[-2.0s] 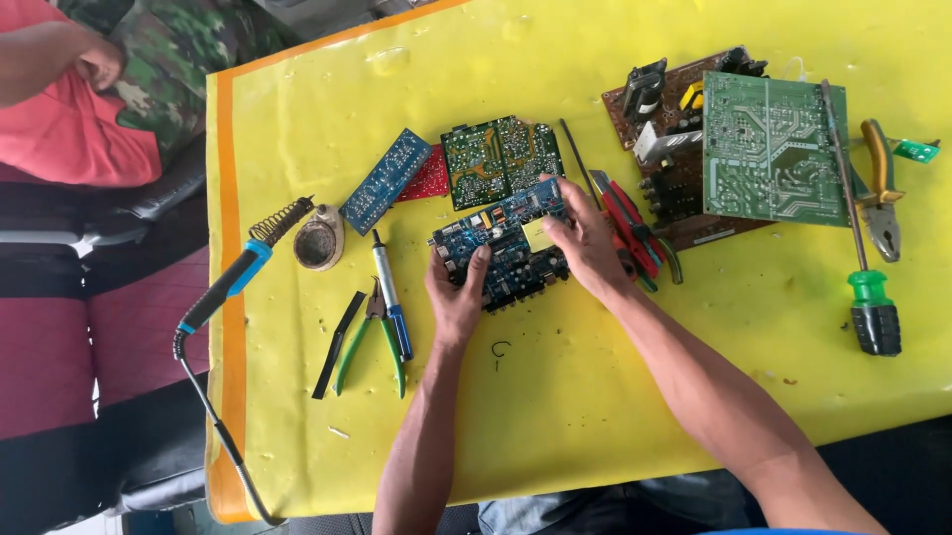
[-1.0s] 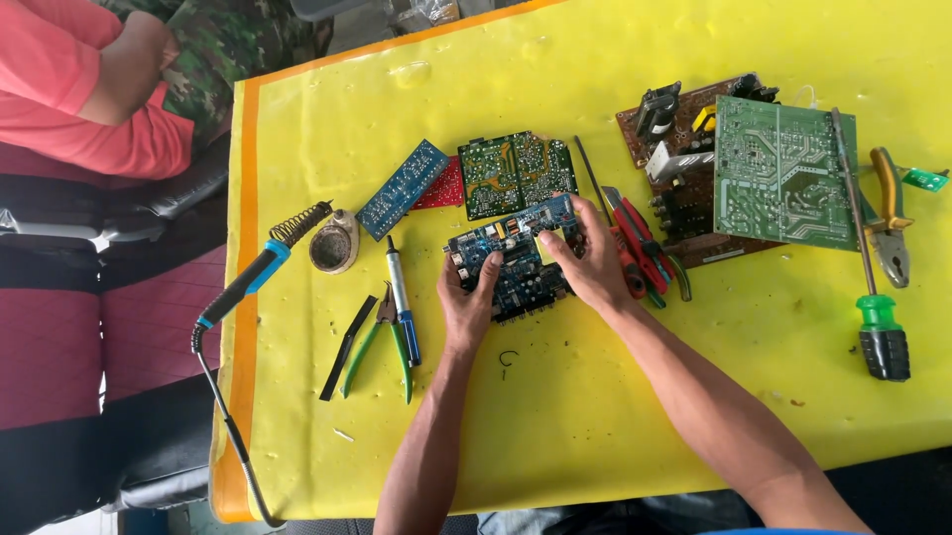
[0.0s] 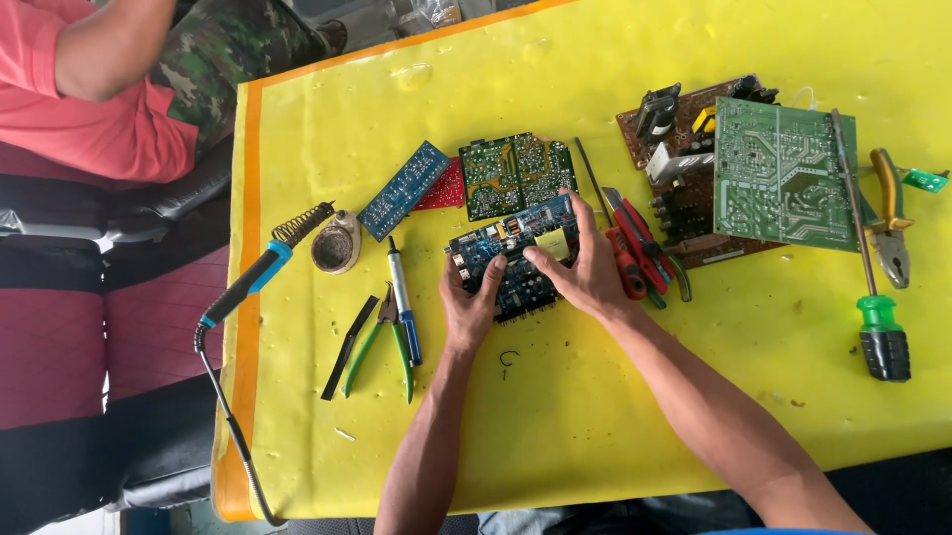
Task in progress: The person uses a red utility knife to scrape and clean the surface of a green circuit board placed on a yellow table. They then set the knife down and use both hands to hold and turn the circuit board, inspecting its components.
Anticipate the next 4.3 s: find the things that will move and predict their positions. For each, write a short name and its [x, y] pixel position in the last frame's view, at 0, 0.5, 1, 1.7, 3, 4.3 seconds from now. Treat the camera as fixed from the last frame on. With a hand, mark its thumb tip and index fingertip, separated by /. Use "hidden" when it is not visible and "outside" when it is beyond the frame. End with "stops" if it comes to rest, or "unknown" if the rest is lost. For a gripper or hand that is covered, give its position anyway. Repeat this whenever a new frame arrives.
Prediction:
right hand: [529, 249]/[564, 190] [530, 250]/[563, 191] [532, 250]/[563, 188] [536, 257]/[564, 190] [525, 255]/[569, 188] [579, 240]/[561, 209]

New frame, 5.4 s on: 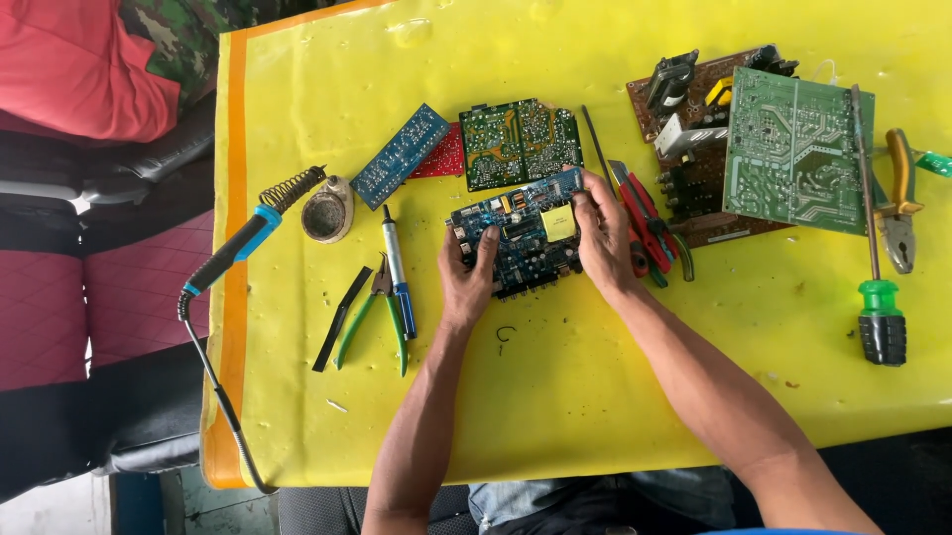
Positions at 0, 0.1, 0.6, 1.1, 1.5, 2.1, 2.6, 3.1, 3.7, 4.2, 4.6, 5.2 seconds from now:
left hand: [496, 226]/[450, 225] [498, 225]/[450, 223] [501, 225]/[457, 225] [506, 230]/[455, 221] [510, 236]/[453, 228] [507, 236]/[456, 227] [505, 230]/[453, 217] [503, 233]/[446, 218] [511, 239]/[447, 213] [511, 240]/[445, 216] [509, 240]/[448, 215] [497, 226]/[451, 216]
right hand: [582, 195]/[565, 174] [587, 197]/[565, 179] [582, 197]/[568, 183] [568, 201]/[573, 185] [529, 227]/[566, 171] [540, 218]/[576, 161] [542, 216]/[581, 156] [529, 232]/[576, 155] [526, 235]/[576, 155] [526, 238]/[574, 157] [528, 230]/[574, 155] [534, 232]/[574, 159]

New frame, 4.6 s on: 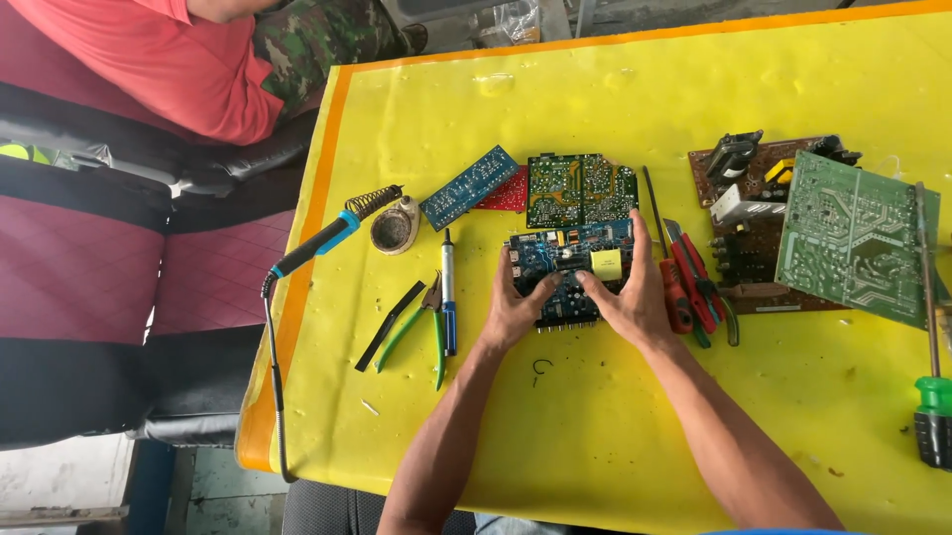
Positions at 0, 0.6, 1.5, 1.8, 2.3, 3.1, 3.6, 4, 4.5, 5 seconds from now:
blue circuit board with yellow transformer: [573, 273] [573, 275] [571, 279] [570, 277] [572, 273] [561, 260] stops
left hand: [559, 278]/[503, 248] [551, 263]/[506, 249] [546, 259]/[506, 251] [542, 267]/[507, 256] [546, 262]/[500, 253] [529, 258]/[495, 248] [546, 266]/[496, 241] [549, 282]/[493, 239] stops
right hand: [581, 271]/[633, 210] [586, 273]/[633, 213] [630, 256]/[628, 220] [625, 257]/[632, 221] [627, 268]/[626, 215] [611, 264]/[618, 217] [613, 265]/[631, 212] [593, 270]/[627, 212] [597, 263]/[631, 211] [585, 273]/[625, 214]

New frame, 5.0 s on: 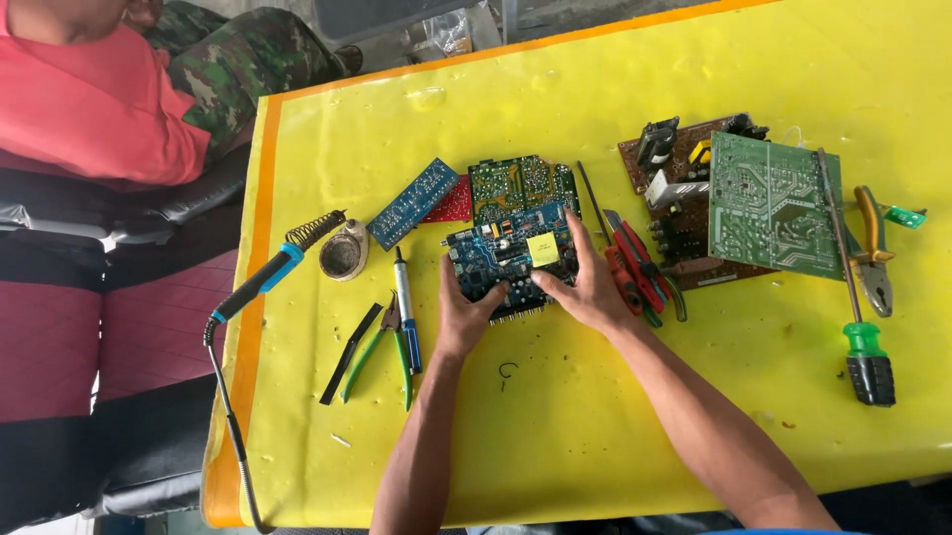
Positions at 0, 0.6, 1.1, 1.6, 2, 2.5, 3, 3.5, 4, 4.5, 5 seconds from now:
left hand: [508, 284]/[443, 253] [502, 288]/[446, 252] [493, 281]/[445, 254] [484, 271]/[446, 254] [492, 267]/[443, 254] [495, 273]/[441, 256] [496, 265]/[447, 259] [492, 267]/[447, 253] [496, 273]/[462, 249] [488, 275]/[452, 252] [484, 270]/[450, 253]
right hand: [533, 273]/[564, 210] [535, 271]/[567, 211] [547, 263]/[566, 210] [549, 266]/[566, 210] [537, 274]/[564, 210] [525, 277]/[565, 216] [535, 270]/[568, 209] [543, 260]/[567, 205] [561, 263]/[573, 207] [560, 259]/[573, 202] [542, 265]/[567, 206]

